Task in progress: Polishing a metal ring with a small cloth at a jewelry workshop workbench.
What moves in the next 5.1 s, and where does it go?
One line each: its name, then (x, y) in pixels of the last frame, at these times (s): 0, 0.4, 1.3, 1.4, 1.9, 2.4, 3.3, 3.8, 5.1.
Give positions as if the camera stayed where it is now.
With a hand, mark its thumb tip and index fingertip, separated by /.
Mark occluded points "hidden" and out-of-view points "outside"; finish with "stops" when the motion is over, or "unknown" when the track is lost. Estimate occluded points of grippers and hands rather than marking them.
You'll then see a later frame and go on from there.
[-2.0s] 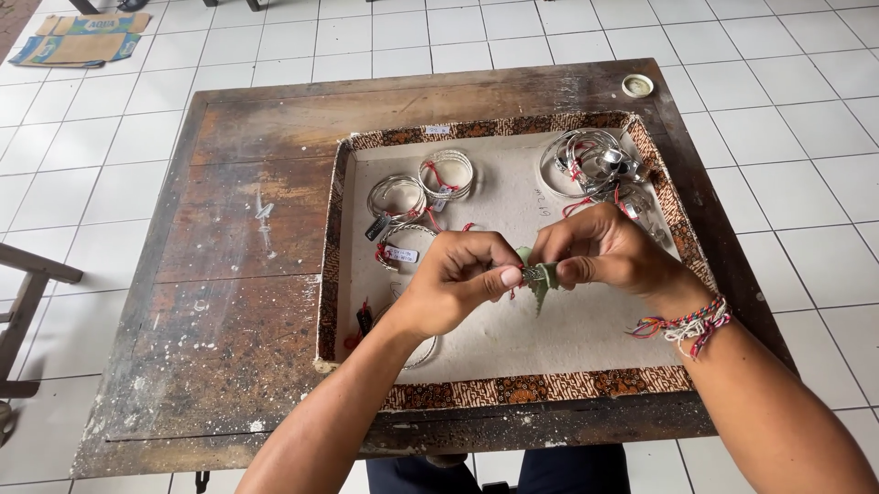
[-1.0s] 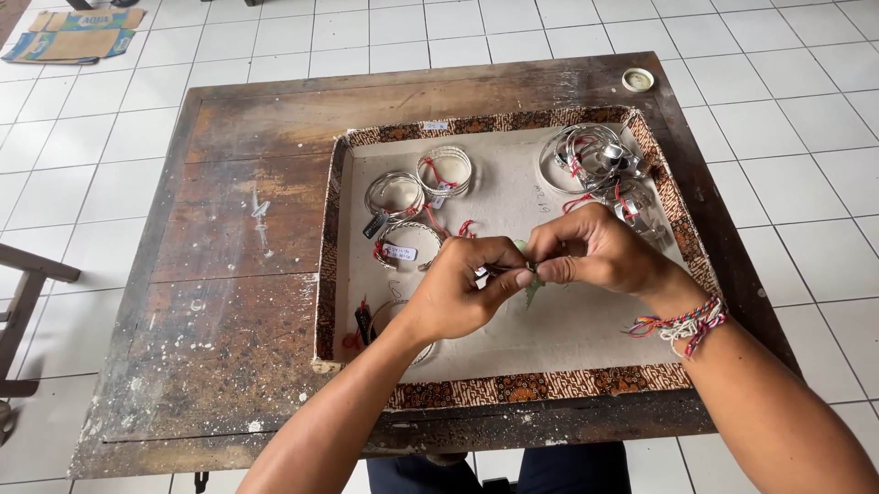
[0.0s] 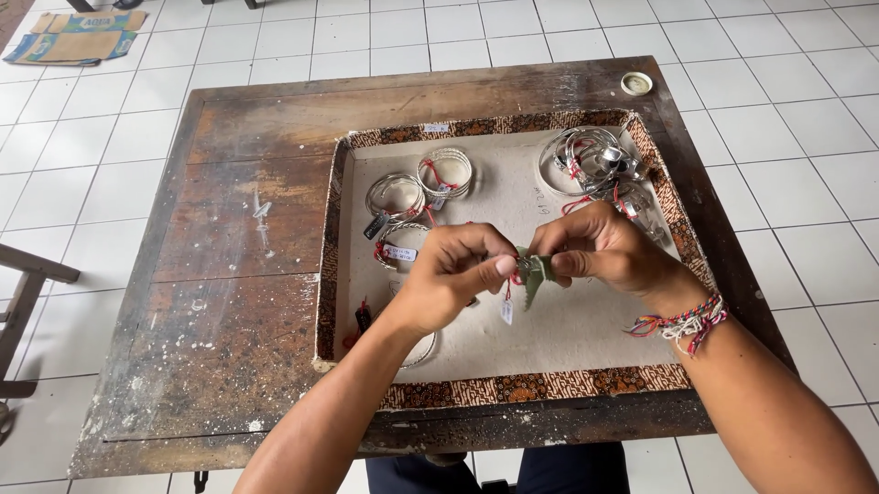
patterned silver ring band with red string and tags: (522, 266) (514, 258) (506, 234) (513, 243) (512, 249) (506, 252) (512, 252) (515, 252) (520, 254)
small green polishing cloth: (534, 274) (527, 253) (528, 238) (530, 248) (526, 259) (516, 257) (529, 251) (535, 251) (534, 256)
left hand: (515, 265)/(514, 276) (519, 258)/(521, 278) (500, 232)/(508, 258) (508, 245)/(514, 268) (511, 242)/(509, 270) (517, 242)/(511, 275) (508, 247)/(506, 279) (506, 248)/(506, 280) (517, 255)/(516, 282)
right hand: (541, 264)/(546, 276) (530, 264)/(523, 260) (539, 228)/(526, 216) (538, 238)/(524, 233) (523, 254)/(515, 253) (526, 252)/(518, 244) (530, 249)/(523, 242) stops

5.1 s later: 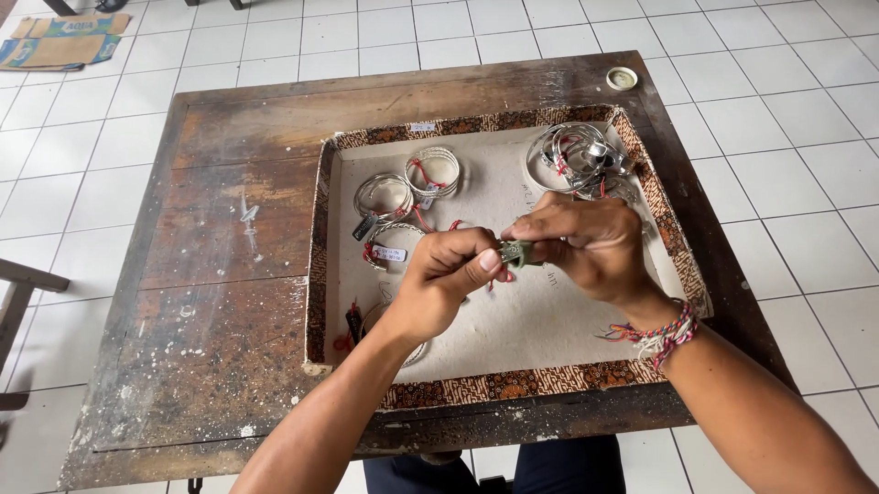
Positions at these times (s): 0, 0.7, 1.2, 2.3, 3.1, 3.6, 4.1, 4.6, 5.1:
small green polishing cloth: (519, 254) (520, 243) (511, 245) (511, 266) (524, 245) (506, 250) (505, 238) (502, 246) (519, 255)
right hand: (521, 248)/(512, 238) (522, 247)/(516, 233) (521, 255)/(516, 239) (509, 272)/(506, 261) (529, 252)/(524, 237) (503, 248)/(500, 239) (511, 232)/(501, 226) (512, 242)/(505, 243) (519, 256)/(517, 244)

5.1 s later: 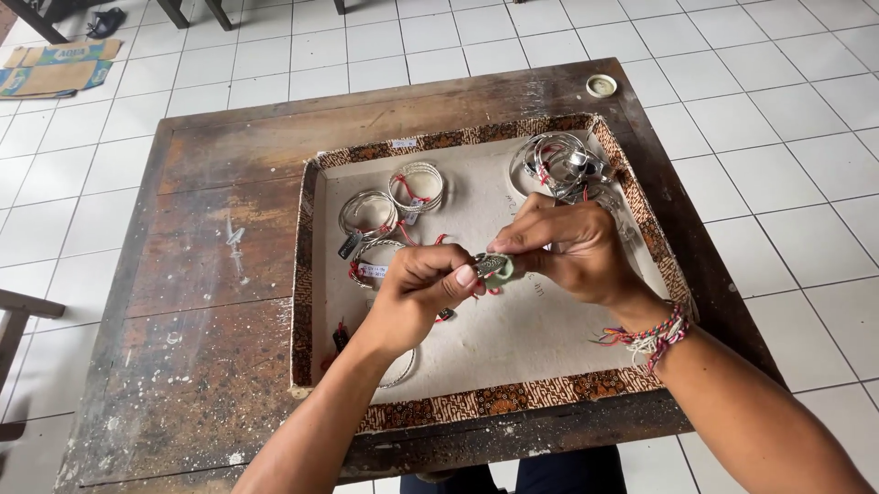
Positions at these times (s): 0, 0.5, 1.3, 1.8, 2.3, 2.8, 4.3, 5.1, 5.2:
left hand: (480, 269)/(469, 300) (483, 271)/(476, 299) (478, 269)/(477, 295) (485, 270)/(474, 302) (494, 271)/(481, 301) (483, 268)/(479, 298) (493, 270)/(480, 301) (485, 257)/(484, 288) (492, 263)/(488, 294)

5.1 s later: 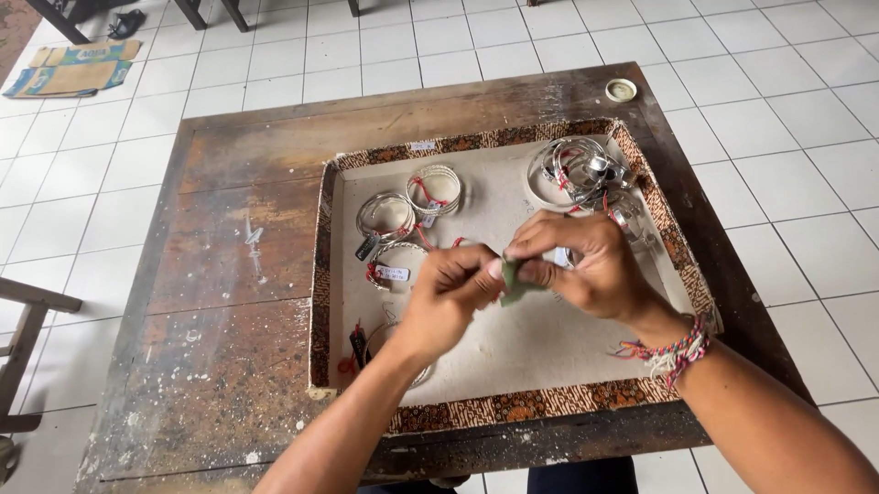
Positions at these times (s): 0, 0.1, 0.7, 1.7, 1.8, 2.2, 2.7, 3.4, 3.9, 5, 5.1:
left hand: (504, 262)/(503, 292) (511, 267)/(507, 298) (508, 267)/(497, 300) (504, 267)/(497, 300) (507, 266)/(502, 298) (502, 266)/(499, 296) (505, 270)/(494, 302) (498, 262)/(498, 294) (505, 267)/(498, 294) (489, 249)/(490, 283) (492, 251)/(490, 285)
right hand: (515, 269)/(511, 262) (510, 272)/(506, 266) (510, 271)/(506, 263) (514, 277)/(510, 269) (516, 275)/(514, 264) (509, 277)/(506, 265) (503, 281)/(505, 273) (514, 270)/(513, 261) (503, 274)/(507, 270) (517, 263)/(508, 237) (512, 266)/(506, 244)

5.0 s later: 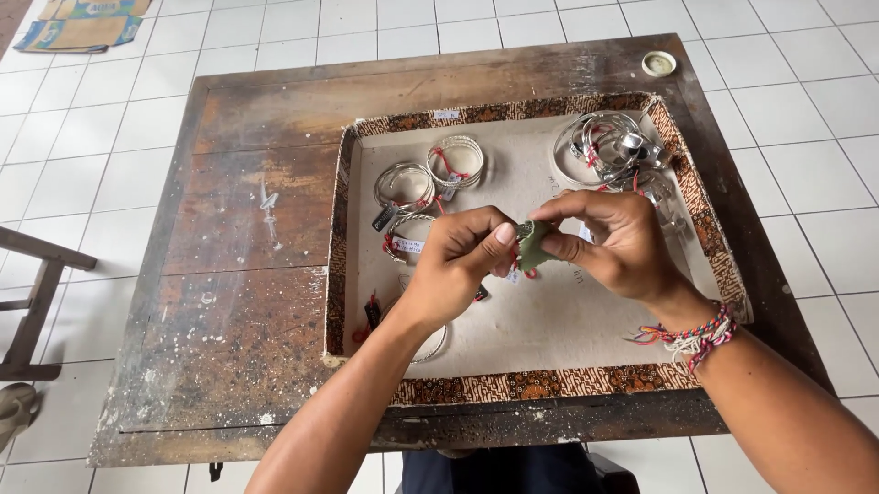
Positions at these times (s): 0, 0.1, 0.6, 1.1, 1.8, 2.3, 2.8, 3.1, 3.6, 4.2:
right hand: (541, 243)/(534, 216) (536, 246)/(531, 223) (538, 240)/(529, 232) (538, 239)/(525, 229) (530, 246)/(524, 238) (539, 236)/(534, 228) (536, 238)/(531, 231) (540, 239)/(538, 232) (539, 235)/(534, 231) (537, 232)/(532, 226)

